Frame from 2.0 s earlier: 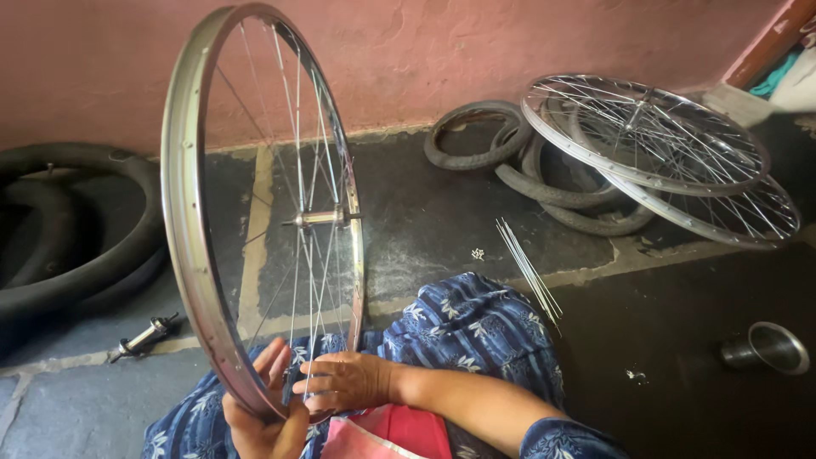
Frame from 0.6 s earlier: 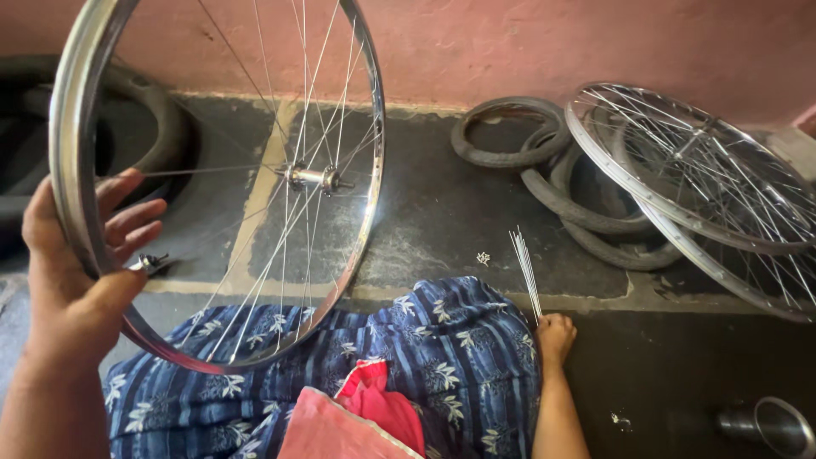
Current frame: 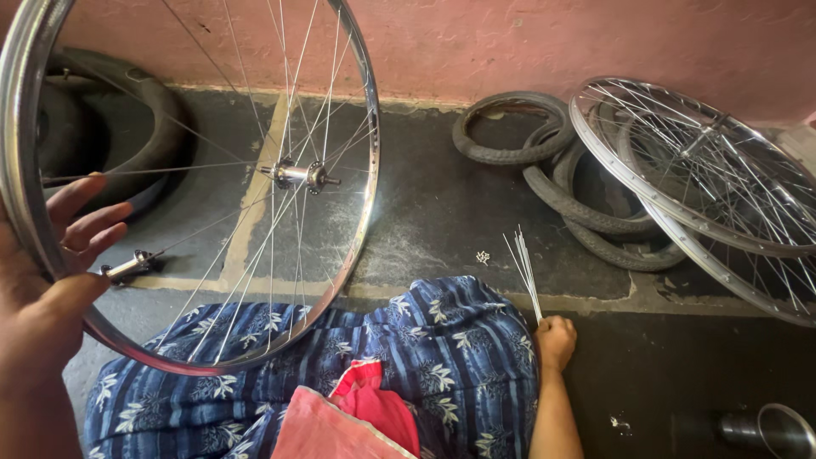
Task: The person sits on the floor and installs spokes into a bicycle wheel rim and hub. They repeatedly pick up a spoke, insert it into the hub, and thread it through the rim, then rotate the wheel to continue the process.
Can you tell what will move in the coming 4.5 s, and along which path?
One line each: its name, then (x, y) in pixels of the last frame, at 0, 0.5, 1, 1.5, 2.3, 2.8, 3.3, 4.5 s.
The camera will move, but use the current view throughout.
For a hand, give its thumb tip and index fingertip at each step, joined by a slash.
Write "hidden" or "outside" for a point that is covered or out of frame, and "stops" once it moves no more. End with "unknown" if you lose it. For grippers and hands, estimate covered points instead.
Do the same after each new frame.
partly laced silver bicycle wheel: (229, 170) (228, 170) (216, 167) (222, 172) (221, 173) (220, 173) (224, 171) (303, 175)
thin steel spoke: (523, 278) (474, 211) (386, 179) (361, 174) (388, 191) (391, 192) (390, 195) (274, 157)
left hand: (96, 283)/(62, 180) (88, 296)/(83, 200) (71, 299)/(74, 200) (76, 300)/(80, 202) (82, 307)/(86, 207) (82, 305)/(88, 210) (84, 301)/(89, 204) (212, 207)/(229, 187)
right hand: (545, 316)/(547, 319) (517, 264)/(510, 247) (436, 217)/(429, 206) (443, 220)/(433, 207) (472, 225)/(456, 209) (470, 226)/(454, 209) (472, 225)/(455, 210) (338, 195)/(339, 183)

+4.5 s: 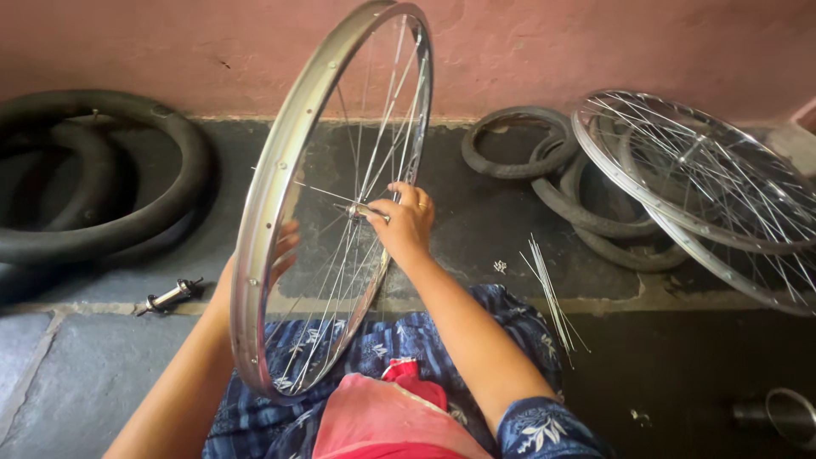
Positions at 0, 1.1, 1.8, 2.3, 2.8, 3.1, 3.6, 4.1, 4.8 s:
partly laced silver bicycle wheel: (342, 204) (326, 200) (322, 201) (334, 199) (337, 201) (341, 195) (337, 198) (320, 191) (304, 176)
thin steel spoke: (312, 189) (319, 116) (341, 109) hidden hidden hidden hidden hidden hidden
left hand: (270, 240)/(277, 219) (328, 84)/(291, 72) (333, 58)/(340, 59) (272, 152)/(287, 155) (261, 267)/(262, 191) (256, 274)/(261, 202) (261, 308)/(240, 265) (247, 342)/(240, 327) (234, 298)/(220, 283)
right hand: (371, 219)/(372, 208) (360, 215)/(379, 188) (360, 216)/(377, 191) (366, 213)/(388, 175) (357, 192)/(350, 188) (304, 178)/(292, 161) (299, 275)/(299, 254) (334, 286)/(327, 255) (499, 282)/(504, 279)

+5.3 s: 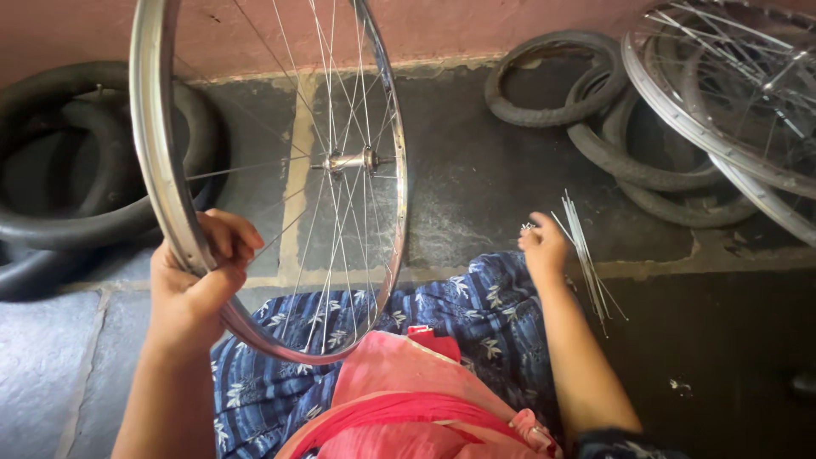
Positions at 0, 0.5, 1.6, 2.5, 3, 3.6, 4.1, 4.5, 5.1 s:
partly laced silver bicycle wheel: (293, 156) (369, 170) (375, 175) (368, 177) stops
small metal spoke nipple: (527, 229) hidden hidden (439, 271) (435, 262) (433, 268) (437, 266) (434, 262) (430, 265)
left hand: (240, 274)/(225, 256) (421, 239)/(416, 226) (420, 271)/(429, 265) (428, 249)/(441, 244) (429, 245)/(440, 238) (430, 246)/(441, 241) (432, 250)/(448, 252) (428, 248)/(443, 254) (419, 260)/(435, 254)
right hand: (524, 230)/(526, 219) (409, 362)/(412, 347) (429, 385)/(430, 374) (446, 279)/(444, 271) (438, 272)/(439, 266) (438, 281)/(432, 274) (458, 299)/(454, 282) (465, 316)/(475, 302) (464, 317)/(467, 306)

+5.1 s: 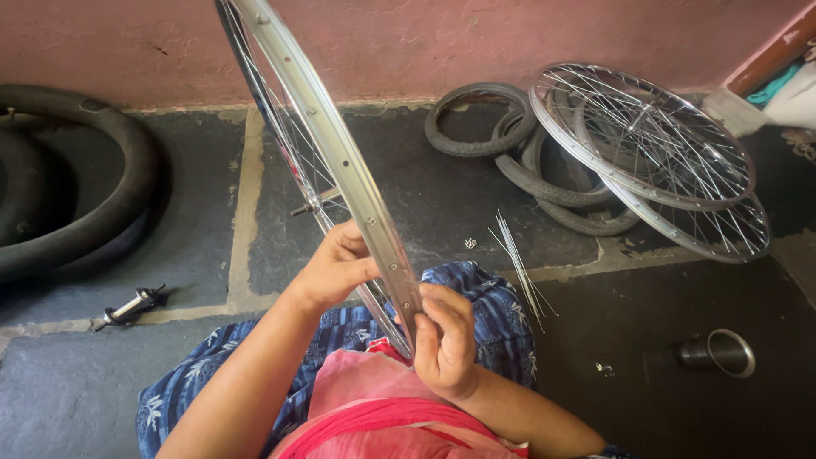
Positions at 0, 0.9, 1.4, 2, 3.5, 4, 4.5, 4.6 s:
partly laced silver bicycle wheel: (331, 185) (329, 184) (323, 170) (281, 185) (244, 187) (213, 182) (219, 185) (220, 185)
thin steel spoke: hidden hidden hidden hidden (518, 263) (420, 207) (361, 214) (362, 214)
left hand: (383, 262)/(396, 258) (385, 260)/(398, 261) (321, 252)/(297, 200) (254, 269)/(201, 203) (166, 350)/(130, 273) (110, 333)/(58, 260) (116, 341)/(67, 270) (116, 342)/(70, 271)
right hand: (425, 314)/(429, 300) (424, 316)/(427, 301) (380, 305)/(367, 266) (278, 401)/(267, 380) (545, 294)/(544, 293) (481, 251)/(471, 238) (427, 241)/(417, 226) (428, 242)/(417, 226)

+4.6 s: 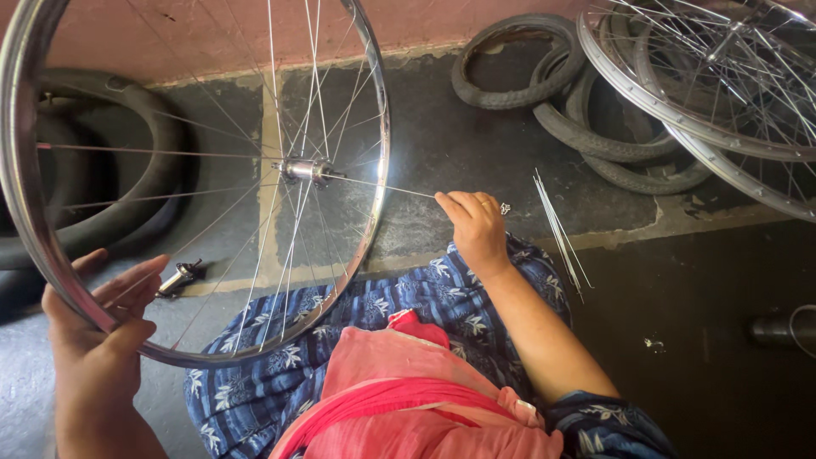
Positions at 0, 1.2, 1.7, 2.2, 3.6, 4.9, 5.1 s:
partly laced silver bicycle wheel: (227, 163) (271, 156) (294, 153) (292, 154) (288, 154) (277, 161) (277, 169)
thin steel spoke: (377, 185) (312, 150) (260, 148) (271, 145) (261, 73) hidden hidden
left hand: (145, 326)/(93, 261) (205, 324)/(164, 257) (207, 194)/(234, 181) (254, 139)/(256, 139) (236, 8)/outside (178, 256)/(182, 193) (185, 264)/(186, 194)
right hand: (452, 212)/(439, 195) (383, 196)/(376, 171) (354, 184)/(357, 161) (350, 187)/(356, 163) (342, 187)/(346, 162) (241, 177)/(229, 149) (223, 201)/(212, 180)

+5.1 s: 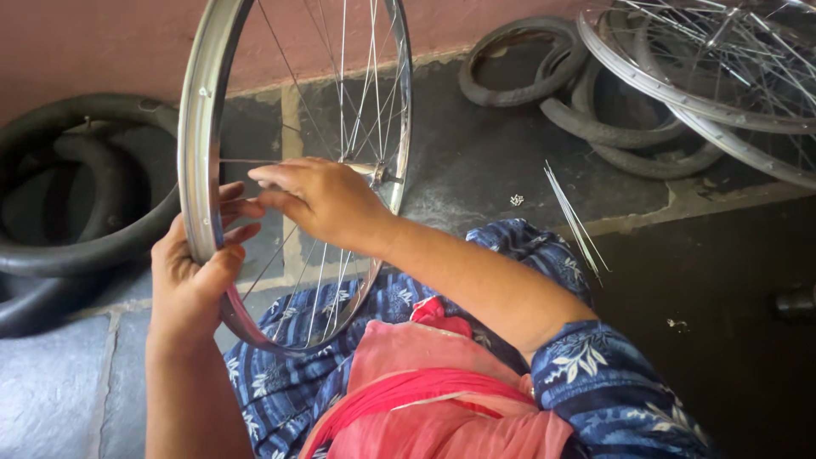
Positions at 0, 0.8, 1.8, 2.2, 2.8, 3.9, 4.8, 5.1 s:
partly laced silver bicycle wheel: (312, 163) (321, 154) (320, 146) (303, 146) (291, 147) (344, 133) (374, 159) (353, 156)
left hand: (235, 250)/(233, 189) (250, 285)/(239, 238) (309, 298)/(299, 288) (265, 245)/(262, 239) (257, 262)/(245, 253) (362, 206)/(359, 204) (373, 234)/(384, 231) (370, 242)/(377, 237)
right hand: (266, 194)/(256, 175) (230, 297)/(258, 254) (340, 242)/(317, 232) (416, 249)/(410, 222) (512, 209)/(508, 201) (457, 268)/(456, 264) (408, 314)/(402, 305) (416, 325)/(414, 318)

